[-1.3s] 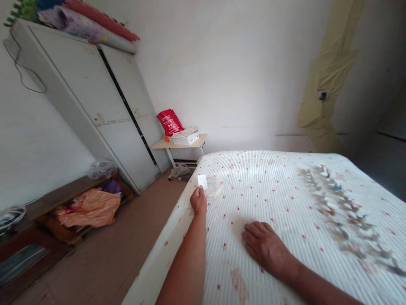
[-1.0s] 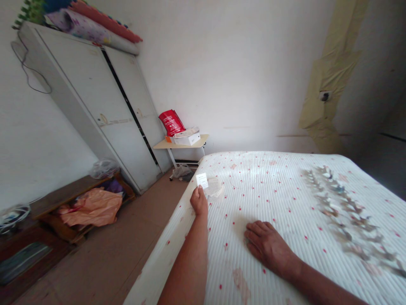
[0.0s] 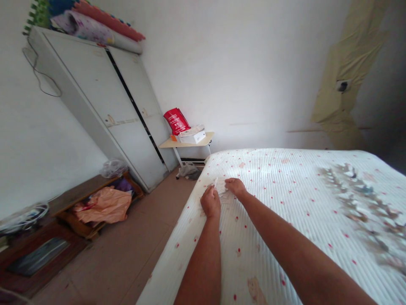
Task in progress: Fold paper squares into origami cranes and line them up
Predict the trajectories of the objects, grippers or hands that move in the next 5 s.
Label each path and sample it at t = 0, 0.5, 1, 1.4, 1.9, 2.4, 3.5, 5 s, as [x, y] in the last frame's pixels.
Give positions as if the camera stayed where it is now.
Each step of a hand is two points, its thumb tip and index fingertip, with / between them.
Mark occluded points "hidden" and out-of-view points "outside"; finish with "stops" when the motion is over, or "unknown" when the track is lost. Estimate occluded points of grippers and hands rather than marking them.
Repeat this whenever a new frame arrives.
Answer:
white printed paper square: [217, 185] [220, 183] [235, 183] [253, 196] [257, 205] [261, 217] [265, 223] [263, 217]
left hand: [214, 190]/[215, 185] [215, 191]/[216, 187] [220, 192]/[218, 188] [233, 196]/[232, 188] [249, 208]/[248, 196] [250, 216]/[250, 205] [253, 232]/[260, 228] [251, 220]/[251, 221]
right hand: [226, 186]/[224, 182] [225, 182]/[226, 180] [242, 185]/[240, 186] [261, 198]/[266, 199] [268, 206]/[268, 203] [272, 215]/[269, 209] unknown

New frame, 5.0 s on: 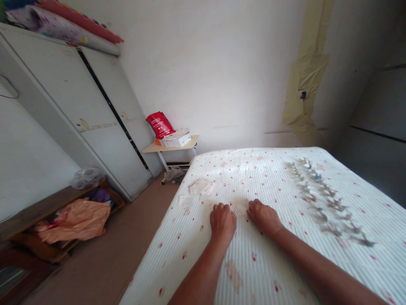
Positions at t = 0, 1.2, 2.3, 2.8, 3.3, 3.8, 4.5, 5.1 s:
right hand: [251, 209]/[252, 210] [259, 210]/[254, 210] [250, 212]/[245, 197] [260, 210]/[248, 197] [246, 212]/[242, 212] stops

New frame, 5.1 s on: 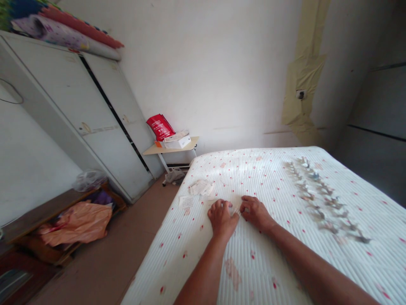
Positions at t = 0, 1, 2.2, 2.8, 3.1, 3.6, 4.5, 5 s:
left hand: [235, 214]/[231, 207] [227, 217]/[230, 208] [227, 218]/[232, 210] [230, 217]/[234, 210] [230, 217]/[235, 211] [236, 218]/[241, 217] [233, 220]/[236, 215] [234, 217]/[236, 219]

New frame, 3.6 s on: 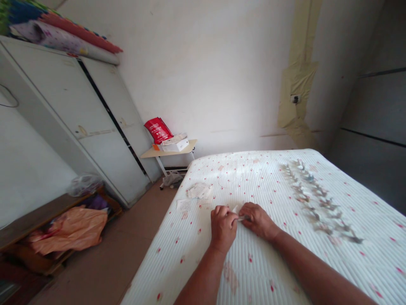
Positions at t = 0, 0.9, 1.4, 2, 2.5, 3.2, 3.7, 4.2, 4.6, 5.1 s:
left hand: [234, 221]/[238, 220] [231, 223]/[234, 218] [231, 220]/[234, 222] [227, 217]/[228, 220] [227, 217]/[228, 218] [229, 215]/[228, 216] [228, 215]/[228, 216] [230, 215]/[234, 213] [233, 216]/[238, 216] [231, 217]/[237, 215]
right hand: [246, 219]/[241, 219] [250, 216]/[237, 212] [250, 215]/[243, 217] [245, 210]/[245, 214] [241, 209]/[245, 212] [242, 207]/[245, 209] [243, 207]/[245, 209] [244, 208]/[245, 209] [249, 208]/[247, 209] [241, 212]/[244, 211]

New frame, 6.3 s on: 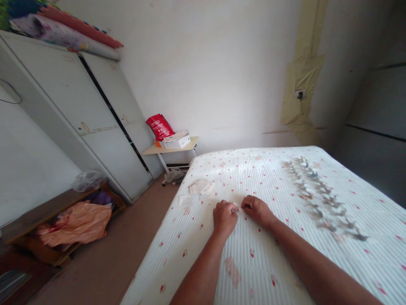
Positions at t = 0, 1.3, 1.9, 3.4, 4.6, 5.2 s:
left hand: [233, 212]/[237, 211] [226, 217]/[232, 212] [232, 210]/[229, 212] [224, 219]/[229, 215] [233, 218]/[232, 212] [233, 219]/[233, 213]
right hand: [248, 207]/[243, 211] [248, 208]/[244, 211] [248, 208]/[244, 210] [252, 209]/[245, 208] [249, 211]/[241, 206] [247, 214]/[238, 203]

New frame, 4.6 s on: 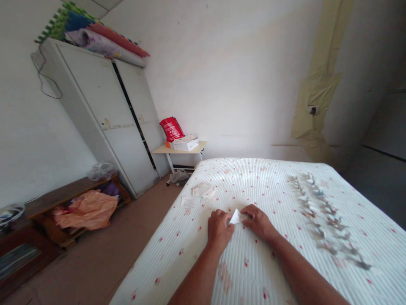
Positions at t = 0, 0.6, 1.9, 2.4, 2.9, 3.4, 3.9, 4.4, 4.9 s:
white printed paper square: [236, 217] [238, 218] [238, 216] [238, 221] [239, 222] [239, 222] [244, 223] [245, 223] [241, 225]
left hand: [231, 226]/[231, 219] [232, 226]/[232, 221] [232, 220]/[233, 218] [230, 219]/[230, 209] [230, 225]/[235, 218] [239, 233]/[238, 217] [242, 235]/[243, 225] [242, 231]/[242, 225] [237, 230]/[240, 228]
right hand: [248, 221]/[241, 214] [246, 223]/[238, 211] [243, 216]/[248, 217] [242, 219]/[239, 211] [246, 220]/[241, 216] [249, 219]/[246, 219] [256, 227]/[246, 219] [253, 227]/[240, 221] [248, 224]/[243, 228]

